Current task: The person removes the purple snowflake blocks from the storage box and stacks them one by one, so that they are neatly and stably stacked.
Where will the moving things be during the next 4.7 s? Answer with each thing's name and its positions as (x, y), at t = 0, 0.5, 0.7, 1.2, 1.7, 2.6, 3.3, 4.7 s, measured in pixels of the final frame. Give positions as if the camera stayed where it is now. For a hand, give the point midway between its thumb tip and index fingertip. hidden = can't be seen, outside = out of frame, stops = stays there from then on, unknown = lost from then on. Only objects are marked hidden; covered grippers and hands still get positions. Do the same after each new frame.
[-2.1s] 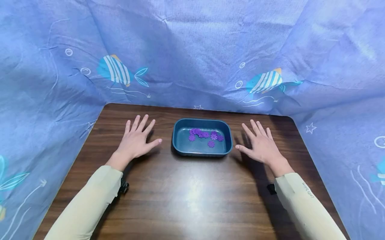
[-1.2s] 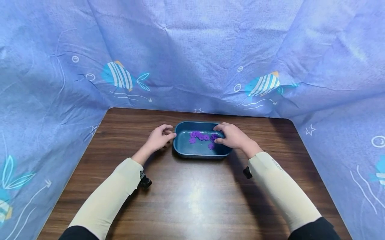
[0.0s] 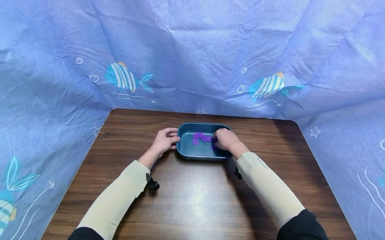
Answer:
purple snowflake block: (214, 140) (214, 140) (213, 139) (221, 136) (237, 137) (247, 146) stops
right hand: (215, 141) (212, 141) (212, 139) (221, 136) (238, 137) (249, 147) (249, 147) (220, 138)

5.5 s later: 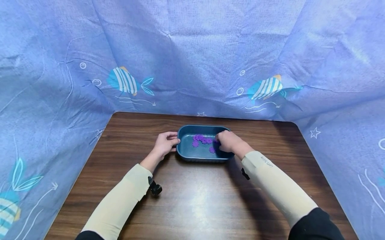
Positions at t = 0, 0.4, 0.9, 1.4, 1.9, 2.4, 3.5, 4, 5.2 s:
purple snowflake block: hidden hidden hidden (217, 143) (220, 140) (230, 137) (247, 147) stops
right hand: (220, 146) (222, 147) (217, 147) (215, 145) (217, 141) (230, 138) (250, 147) stops

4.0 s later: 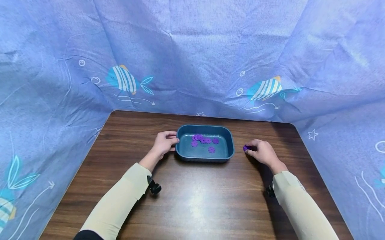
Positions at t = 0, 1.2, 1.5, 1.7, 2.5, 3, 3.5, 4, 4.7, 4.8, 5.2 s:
right hand: (248, 148) (247, 149) (247, 149) (247, 148) (225, 140) (210, 146) (209, 150) stops

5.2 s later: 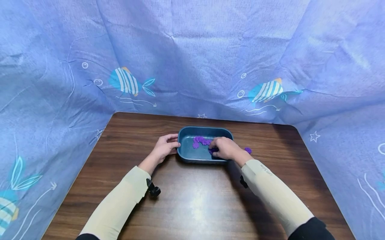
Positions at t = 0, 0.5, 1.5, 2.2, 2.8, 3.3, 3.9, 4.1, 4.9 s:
purple snowflake block: (214, 151) (214, 146) (238, 140) (248, 148) stops
right hand: (211, 152) (212, 148) (238, 140) (250, 148) (249, 150) (249, 150) (249, 150) (249, 149) (225, 137)

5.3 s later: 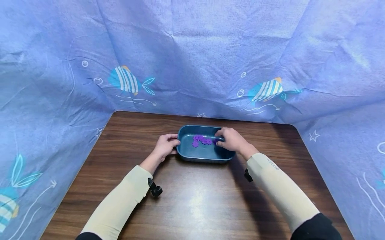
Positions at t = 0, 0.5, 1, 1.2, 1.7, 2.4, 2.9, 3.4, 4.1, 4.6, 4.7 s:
purple snowflake block: (216, 141) (216, 141) (214, 142) (214, 142) (214, 142) (219, 139) (224, 137) (234, 138) (247, 143) (247, 149) (247, 149)
right hand: (216, 140) (215, 143) (216, 143) (215, 143) (215, 143) (217, 141) (223, 139) (234, 138) (247, 144) (250, 149) (249, 149)

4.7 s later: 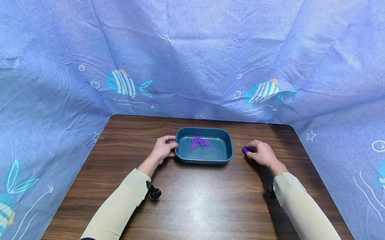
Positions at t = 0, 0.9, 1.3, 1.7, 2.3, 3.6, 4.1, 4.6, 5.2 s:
right hand: (247, 150) (246, 150) (246, 150) (246, 150) (246, 149) (215, 138) (207, 143) stops

